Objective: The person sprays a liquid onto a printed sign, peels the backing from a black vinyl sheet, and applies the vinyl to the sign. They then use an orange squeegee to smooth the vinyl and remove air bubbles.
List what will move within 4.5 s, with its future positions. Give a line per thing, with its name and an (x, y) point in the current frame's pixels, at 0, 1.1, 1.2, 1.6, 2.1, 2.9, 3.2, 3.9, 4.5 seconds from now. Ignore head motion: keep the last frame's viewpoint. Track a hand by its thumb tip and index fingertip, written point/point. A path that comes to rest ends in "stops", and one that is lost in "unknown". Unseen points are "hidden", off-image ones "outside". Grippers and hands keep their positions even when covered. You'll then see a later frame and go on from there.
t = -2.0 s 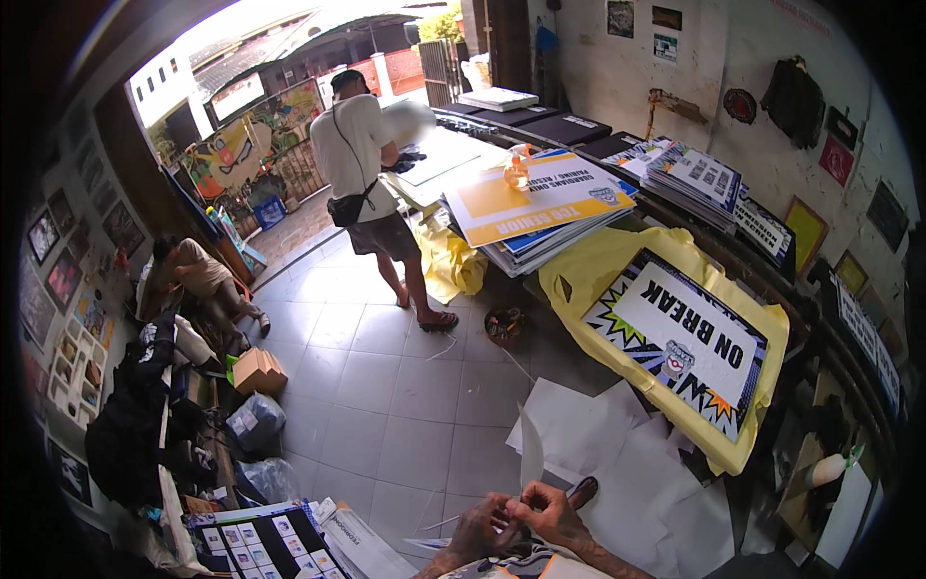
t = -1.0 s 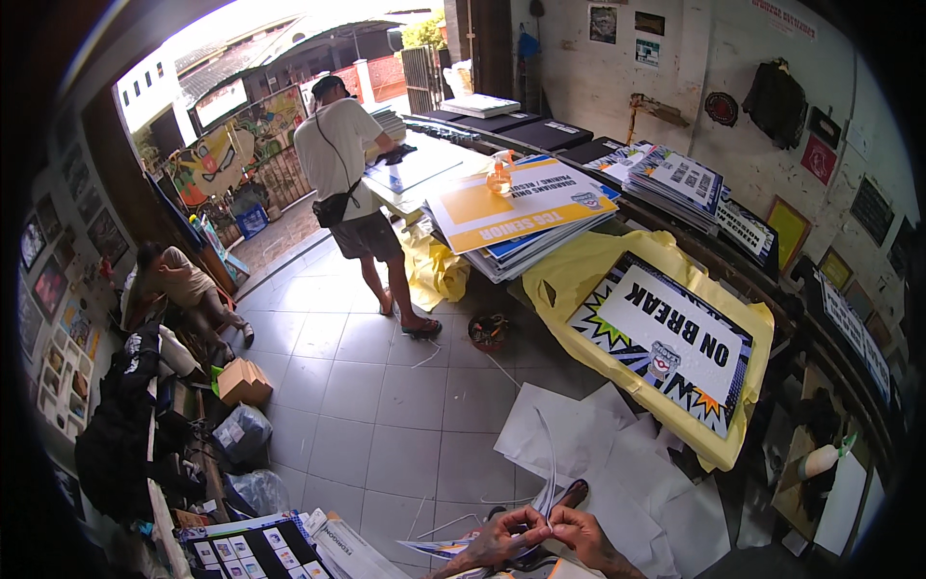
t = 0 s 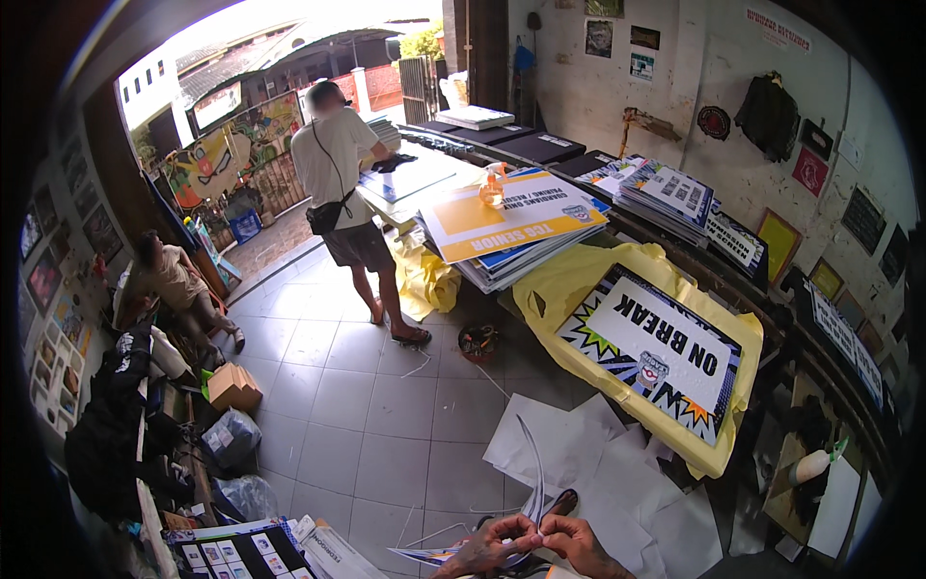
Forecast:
printed vinyl sheet with black back: (534, 501) (538, 500) (539, 499) (534, 498) (535, 496) (538, 496) (544, 488) (553, 485) (496, 498)
left hand: (535, 542)/(531, 542) (534, 533)/(533, 533) (534, 533)/(532, 532) (530, 532)/(528, 533) (531, 530)/(530, 530) (534, 530)/(533, 531) (533, 518)/(531, 514) (546, 522)/(546, 507) (535, 522)/(526, 519)
right hand: (543, 538)/(540, 543) (542, 533)/(536, 533) (541, 533)/(536, 533) (537, 533)/(534, 532) (538, 532)/(535, 532) (539, 532)/(535, 533) (545, 519)/(539, 517) (559, 512)/(552, 512) (549, 520)/(546, 516)

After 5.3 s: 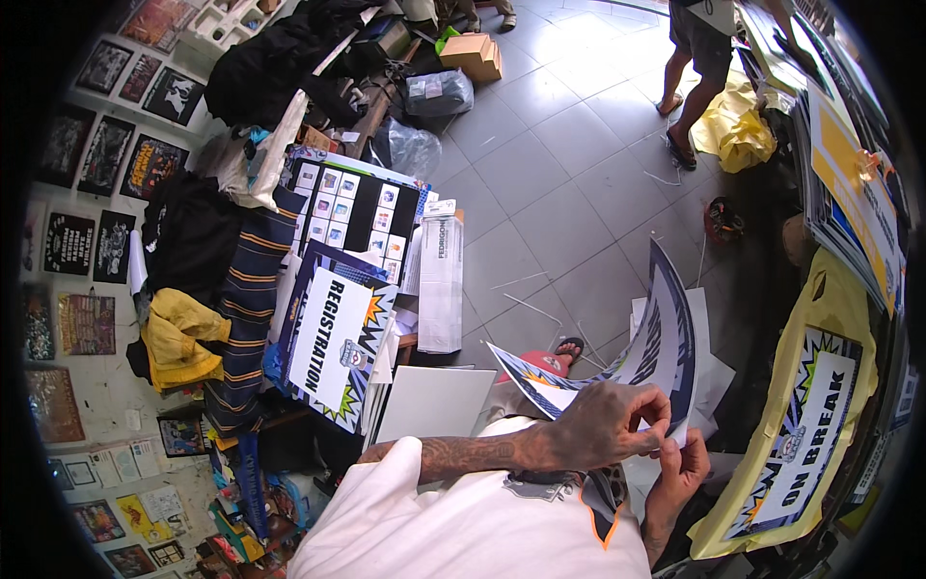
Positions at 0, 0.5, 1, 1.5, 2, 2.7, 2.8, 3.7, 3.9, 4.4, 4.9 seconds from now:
printed vinyl sheet with black back: (648, 362) (644, 362) (630, 379) (625, 303) (557, 233) (611, 263) (662, 285) (652, 260) (633, 252) (624, 276) (601, 261)
white backing paper: (683, 423) (679, 413) (675, 404) (713, 346) (702, 310) (729, 288) (770, 292) (691, 313) (667, 306) (680, 304) (675, 350)
left hand: (660, 426)/(656, 420) (658, 454)/(622, 428) (631, 361)/(621, 379) (549, 189)/(558, 213) (429, 88)/(451, 83) (503, 181)/(545, 188) (532, 201)/(587, 208) (654, 279)/(632, 299) (649, 287)/(628, 302) (619, 246)/(598, 271) (573, 169)/(567, 180)
right hand: (670, 443)/(664, 437) (660, 434)/(655, 435) (705, 421)/(700, 411) (788, 399)/(778, 373) (818, 358)/(807, 336) (849, 274)/(841, 260) (865, 275)/(858, 258) (791, 377)/(767, 375) (690, 337)/(660, 341) (694, 323)/(674, 334) (727, 381)/(709, 368)

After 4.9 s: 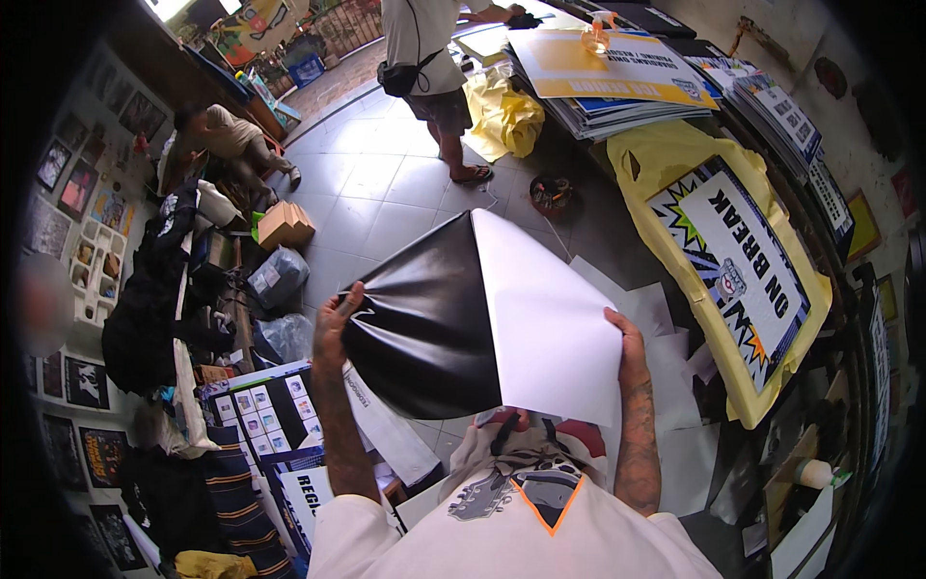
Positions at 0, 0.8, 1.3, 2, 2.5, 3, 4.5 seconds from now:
printed vinyl sheet with black back: (427, 326) (394, 295) (424, 281) (312, 180) (354, 241) (453, 284) (624, 207)
white backing paper: (550, 330) (586, 375) (615, 446) (648, 417) (620, 398) (654, 387) (654, 387)
left hand: (357, 284)/(361, 294) (245, 167)/(256, 167) (266, 108)/(284, 108) (239, 107)/(252, 106) (290, 196)/(292, 195) (405, 312)/(402, 273) (214, 319)/(257, 281)
right hand: (609, 309)/(589, 315) (685, 402)/(672, 405) (718, 523)/(708, 502) (672, 430)/(670, 432) (618, 456)/(618, 460) (577, 317)/(576, 319) unknown

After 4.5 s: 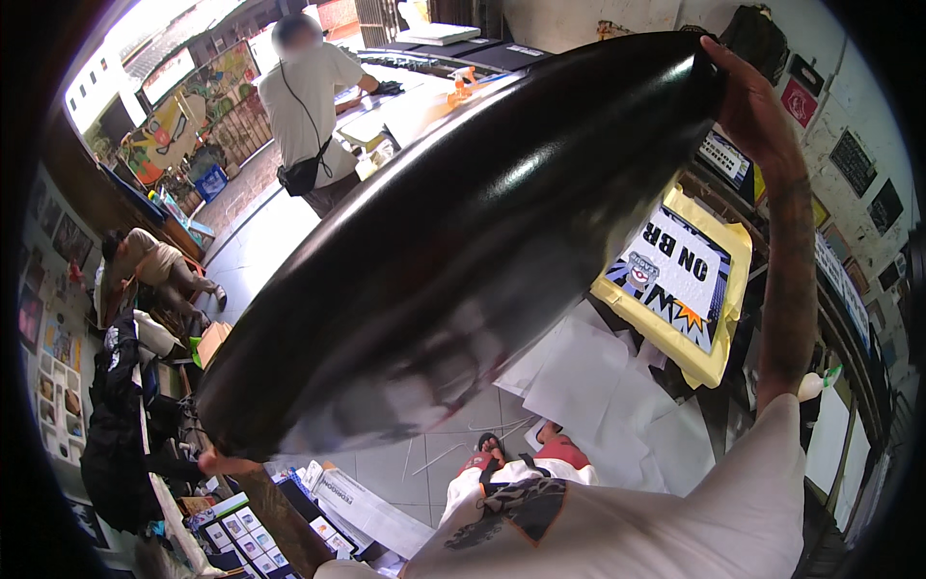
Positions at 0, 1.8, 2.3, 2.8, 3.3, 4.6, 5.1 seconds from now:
printed vinyl sheet with black back: (470, 246) (656, 157) (695, 167) (717, 176) (710, 155) (695, 170) (694, 172)
left hand: (180, 438)/(209, 396) (378, 63)/(394, 56) (475, 15)/(483, 16) outside/(578, 3) (559, 34)/(563, 33) (589, 34)/(587, 34) (585, 44)/(587, 44)

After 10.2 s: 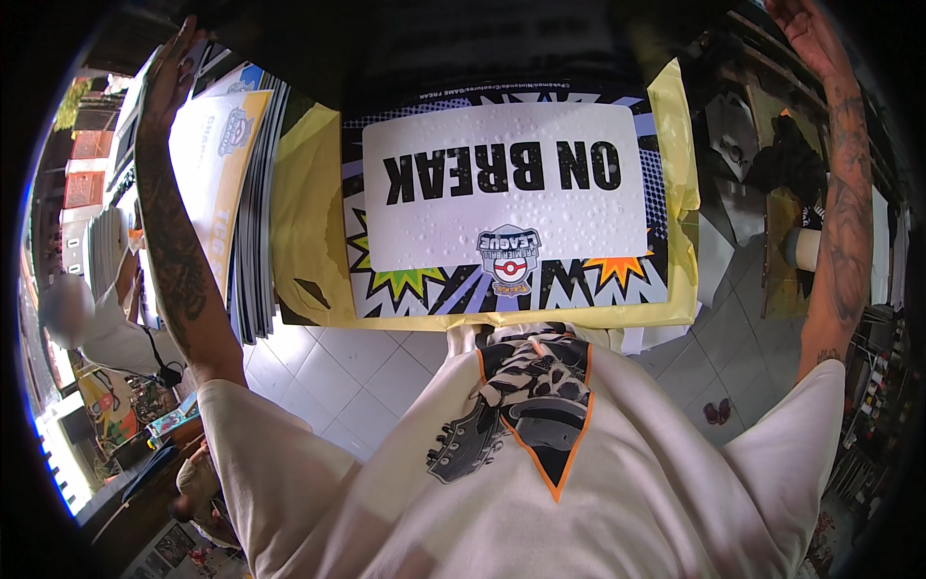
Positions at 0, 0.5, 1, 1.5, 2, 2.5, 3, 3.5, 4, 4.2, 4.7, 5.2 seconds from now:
printed vinyl sheet with black back: (485, 41) (486, 41) (490, 41) (486, 43) (487, 43) (487, 47) (492, 79) (497, 149) (502, 189) (502, 194) (505, 204) (508, 202)
left hand: (183, 31)/(195, 24) (183, 31)/(193, 22) (185, 30)/(195, 26) (182, 34)/(193, 26) (182, 45)/(188, 34) (183, 82)/(193, 81) (202, 138)/(218, 143) (244, 219)/(252, 204) (290, 258)/(290, 237) (302, 270)/(302, 248) (322, 282)/(335, 270) (351, 288)/(338, 272)

